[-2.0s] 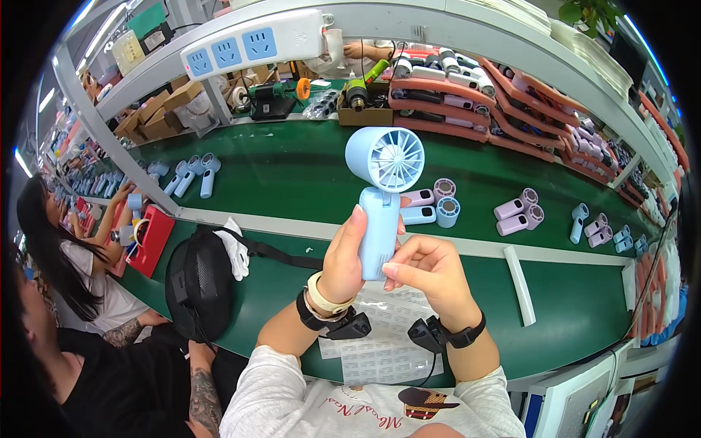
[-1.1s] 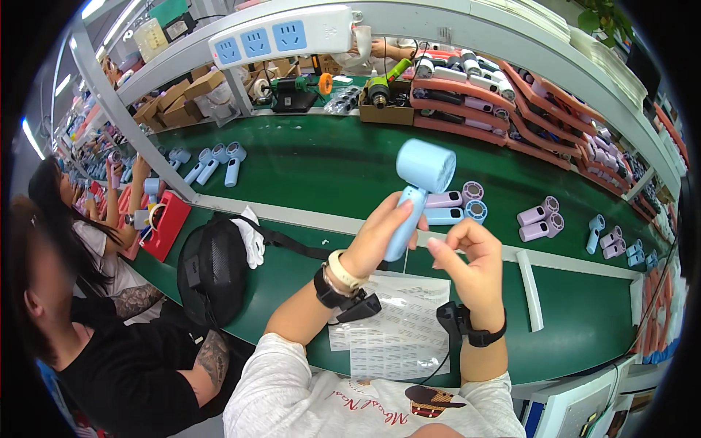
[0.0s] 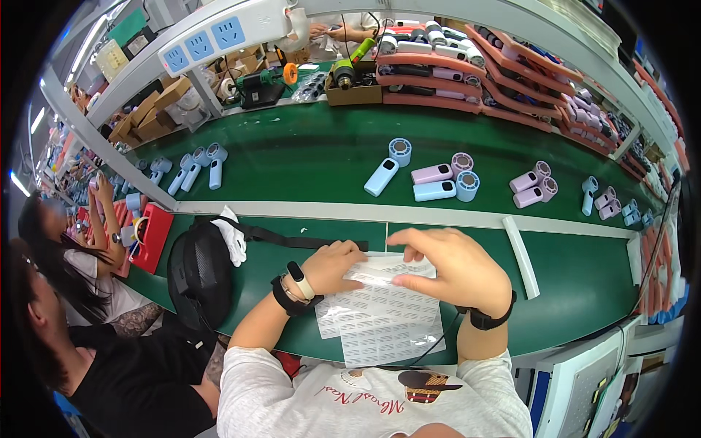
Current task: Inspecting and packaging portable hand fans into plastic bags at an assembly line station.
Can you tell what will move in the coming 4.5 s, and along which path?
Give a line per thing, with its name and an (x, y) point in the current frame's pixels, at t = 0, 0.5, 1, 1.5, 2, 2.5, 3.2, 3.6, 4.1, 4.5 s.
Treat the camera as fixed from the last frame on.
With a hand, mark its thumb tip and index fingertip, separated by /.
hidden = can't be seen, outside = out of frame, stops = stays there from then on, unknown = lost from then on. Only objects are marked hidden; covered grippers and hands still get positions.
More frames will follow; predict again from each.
light blue hand fan: (217, 168) (217, 168) (217, 168) (217, 168) (217, 168) (217, 168) (240, 160) (272, 133) (313, 180) (316, 184)
sheet of sticker labels: (381, 288) (365, 283) (371, 275) (385, 284) (388, 279) (391, 281) (359, 289) stops
small clear sticker: hidden hidden hidden hidden hidden hidden (395, 229) (350, 228) (324, 247) (322, 249)
left hand: (361, 283)/(365, 262) (376, 263)/(372, 239) (383, 260)/(380, 216) (392, 264)/(382, 218) (392, 260)/(370, 209) (376, 250)/(365, 206) (247, 179)/(232, 174) (272, 148)/(285, 152) (273, 200)/(344, 220) (274, 204)/(344, 219)
right hand: (403, 287)/(399, 252) (391, 267)/(391, 250) (383, 262)/(388, 250) (393, 245)/(401, 236) (387, 257)/(393, 246) (390, 246)/(396, 237) (400, 233)/(411, 225) (357, 231)/(362, 224) (329, 248)/(335, 250) (327, 252)/(335, 253)

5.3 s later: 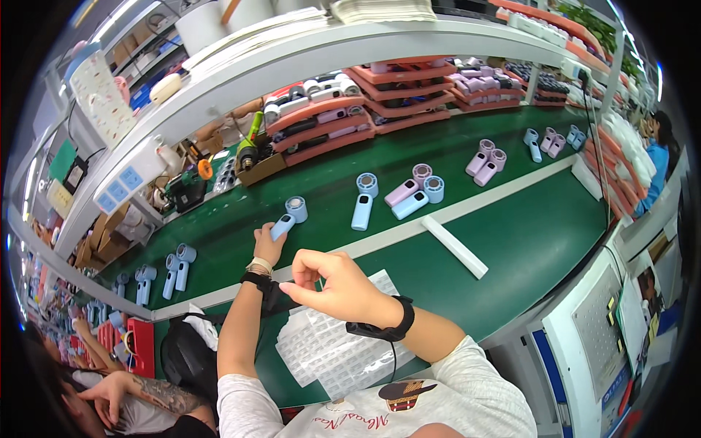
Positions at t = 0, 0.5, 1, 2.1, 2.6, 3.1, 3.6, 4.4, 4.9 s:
light blue hand fan: (288, 218) (326, 203) stops
black mesh bag: (189, 354) (189, 354) (189, 354) (205, 370) (218, 381) (331, 376) (575, 228) (506, 235) (503, 235)
left hand: (285, 233)/(273, 227) (265, 332)/(245, 313) (223, 366)/(201, 362) (217, 384)/(212, 387) (216, 380)/(205, 374) (348, 384)/(351, 372) (578, 226)/(577, 218) (510, 277)/(509, 271) (394, 355)/(395, 343)
right hand: (287, 289)/(305, 286) (302, 303)/(315, 298) (214, 351)/(200, 345) (225, 360)/(227, 348) (212, 358)/(219, 349) (352, 331)/(384, 326) (580, 187)/(599, 187) (517, 260)/(525, 243) (516, 262)/(527, 241)

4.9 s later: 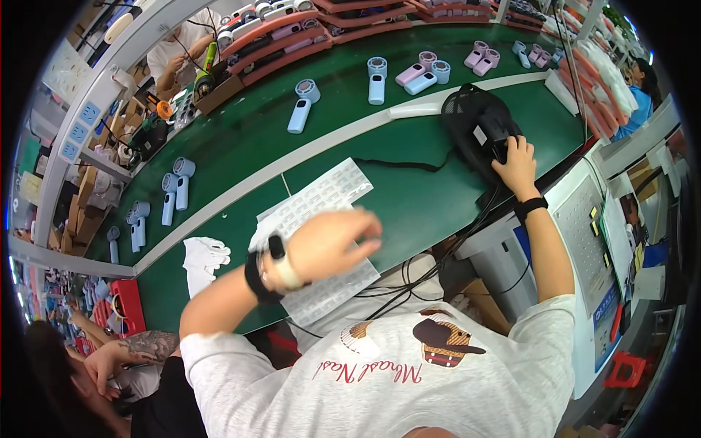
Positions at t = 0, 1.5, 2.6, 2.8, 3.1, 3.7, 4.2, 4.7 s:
black mesh bag: (482, 131) (483, 142) (443, 168) stops
sheet of sticker labels: (318, 206) (318, 206) (293, 199) (261, 179) stops
left hand: (375, 248)/(375, 235) (468, 151)/(452, 162) (277, 223)/(275, 213) (289, 156)/(289, 151) (471, 147)/(467, 140) (456, 373)/(457, 364) (238, 363)/(246, 364) (221, 67)/(244, 68)
right hand: (498, 162)/(508, 142) (505, 134)/(517, 142) (372, 238)/(368, 228) (310, 334)/(301, 331) (301, 360)/(288, 363) (255, 259)/(262, 272) (275, 315)/(275, 313) (298, 341)/(292, 338)

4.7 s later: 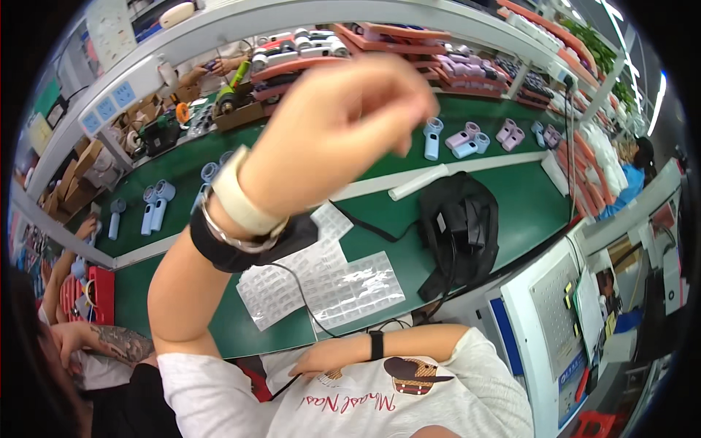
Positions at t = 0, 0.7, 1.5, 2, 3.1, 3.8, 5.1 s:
pair of light blue hand fans: (209, 180) (209, 180) (209, 180) (209, 180) (209, 180) (209, 180) (260, 170)
sheet of sticker labels: (307, 243) (312, 243) (282, 244) (284, 246) (278, 248) (275, 247) (262, 262)
left hand: (418, 114)/(421, 122) (298, 257)/(287, 244) (270, 242)/(269, 242) (269, 248)/(267, 253) (275, 260)/(271, 258) (262, 252)/(260, 253) (283, 175)/(265, 169)
right hand: (308, 376)/(299, 373) (330, 220)/(319, 204) (322, 226)/(321, 224) (324, 231)/(329, 233) (318, 244)/(320, 238) (332, 232)/(334, 227) (306, 153)/(304, 128)

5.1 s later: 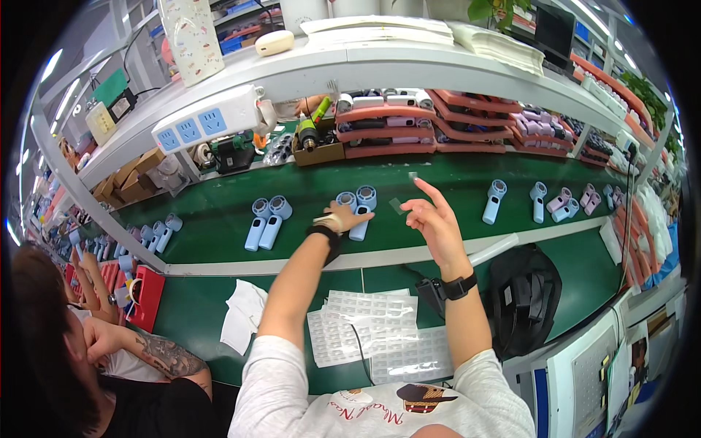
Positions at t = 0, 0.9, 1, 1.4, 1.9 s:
pair of light blue hand fans: (353, 212) (314, 233) (302, 239) stops
small clear sticker: (396, 205) (370, 258) (365, 263) (361, 267) (356, 264)
small clear sticker: (413, 176) (386, 209) (381, 214) (379, 219) (387, 223)
left hand: (372, 221)/(352, 211) (316, 277)/(319, 226) (305, 286)/(305, 236) (301, 290)/(299, 242) (305, 287)/(296, 237)
right hand: (418, 210)/(415, 182) (376, 257)/(387, 208) (373, 265)/(382, 216) (369, 268)/(380, 219) (377, 249)/(401, 210)

